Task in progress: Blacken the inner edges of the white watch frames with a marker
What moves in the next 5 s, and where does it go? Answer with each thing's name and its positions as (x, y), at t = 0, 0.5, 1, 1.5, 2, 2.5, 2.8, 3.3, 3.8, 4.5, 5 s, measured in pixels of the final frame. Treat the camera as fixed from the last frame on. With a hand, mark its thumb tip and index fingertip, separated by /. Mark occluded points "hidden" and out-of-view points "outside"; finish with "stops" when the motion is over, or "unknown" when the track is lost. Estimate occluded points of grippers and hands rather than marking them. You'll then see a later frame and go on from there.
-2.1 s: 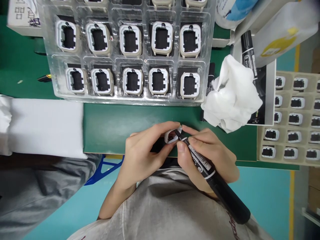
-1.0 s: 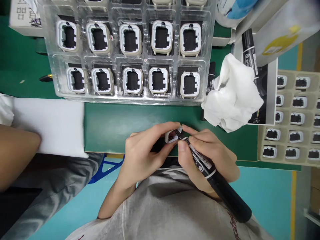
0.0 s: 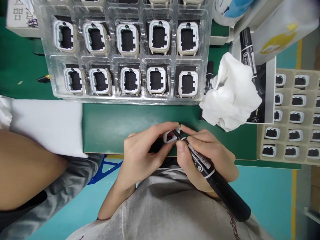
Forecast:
black marker: (213, 175) (212, 177) (216, 176) (220, 173) (216, 169) (222, 173) (218, 175) stops
left hand: (172, 137)/(179, 127) (173, 138)/(177, 127) (179, 143)/(178, 124) (182, 147)/(180, 123) (180, 146)/(176, 120) (179, 145)/(176, 122) (178, 144)/(178, 124) (177, 142)/(179, 125) stops
right hand: (177, 141)/(181, 150) (179, 142)/(181, 150) (182, 142)/(182, 147) (181, 147)/(186, 141) (173, 145)/(177, 137) (179, 145)/(191, 141) (179, 145)/(181, 144) (178, 142)/(179, 143) (179, 141)/(178, 140) (177, 141)/(177, 143) (177, 141)/(178, 146)

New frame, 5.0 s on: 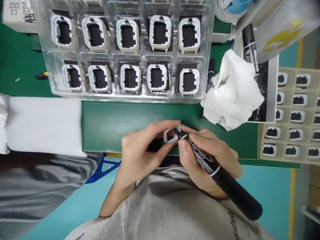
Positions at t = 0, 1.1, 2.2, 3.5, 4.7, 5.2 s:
black marker: (218, 174) (220, 178) (218, 180) hidden (235, 185) (238, 186)
white watch frame: (172, 135) (171, 135) (171, 133) (170, 132) (127, 58) outside
left hand: (178, 139)/(180, 124) (177, 143)/(178, 123) (178, 142)/(178, 120) (179, 143)/(177, 115) (151, 84)/(130, 42) (141, 9)/outside
right hand: (178, 140)/(180, 144) (177, 145)/(180, 148) (173, 146)/(177, 148) unknown

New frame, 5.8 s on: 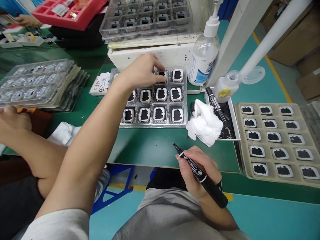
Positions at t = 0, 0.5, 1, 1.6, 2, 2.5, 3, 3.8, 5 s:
black marker: (202, 177) (201, 176) (202, 177) (196, 177) (189, 173) stops
white watch frame: (161, 75) (162, 77) (154, 76) (168, 145) (168, 148) stops
left hand: (165, 82)/(163, 71) (165, 82)/(161, 70) (166, 91)/(152, 71) (172, 151)/(169, 139) (170, 154)/(171, 141) stops
right hand: (179, 158)/(180, 155) (178, 157)/(179, 155) (180, 158)/(181, 155) (176, 158)/(177, 157) (171, 153)/(169, 157) stops

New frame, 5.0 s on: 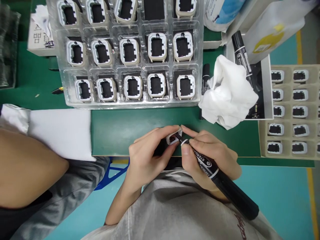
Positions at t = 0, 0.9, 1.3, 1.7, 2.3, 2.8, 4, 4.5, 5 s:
black marker: (218, 177) (219, 178) (221, 175) (221, 174) (220, 174) (221, 173) (222, 175) (223, 175) (223, 184)
left hand: (176, 140)/(180, 129) (178, 144)/(177, 127) (181, 146)/(178, 127) (178, 144)/(178, 127) (177, 142)/(179, 128) (178, 141)/(180, 129) (179, 142)/(180, 129) (185, 148)/(177, 126) (182, 151)/(177, 127)
right hand: (183, 144)/(181, 150) (183, 146)/(184, 154) (185, 143)/(184, 150) (185, 142)/(184, 149) (185, 142)/(183, 147) (184, 141)/(183, 147) (185, 142)/(183, 149) (186, 146)/(186, 150) (175, 152)/(185, 159)

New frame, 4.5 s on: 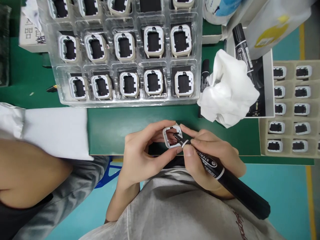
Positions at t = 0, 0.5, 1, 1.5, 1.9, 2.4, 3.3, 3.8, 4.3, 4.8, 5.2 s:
black marker: (222, 175) (222, 184) (224, 186) (222, 184) (223, 175) (226, 176) (230, 174) (235, 173) (229, 172) stops
white watch frame: (173, 136) (170, 135) (171, 134) (171, 134) (174, 136) (174, 136) (173, 138) (128, 74) outside outside hidden
white watch frame: (183, 2) (183, 2) (183, 2) (183, 2) (183, 2) (183, 2) (183, 2) (183, 2) (183, 2) outside hidden
left hand: (183, 146)/(176, 125) (180, 150)/(175, 126) (178, 150)/(180, 123) (179, 144)/(178, 123) (183, 146)/(177, 125) (184, 147)/(179, 124) (187, 153)/(175, 125) (154, 96)/(134, 58) (162, 24)/outside (179, 13)/(181, 17) unknown
right hand: (185, 145)/(184, 150) (173, 152)/(182, 159) (184, 160)/(188, 161) (179, 157)/(183, 161) (179, 152)/(183, 155) (181, 152)/(187, 153) (190, 148)/(194, 151) (200, 145)/(203, 145) (198, 143)/(204, 151) (197, 141)/(203, 150) (192, 144)/(199, 150)

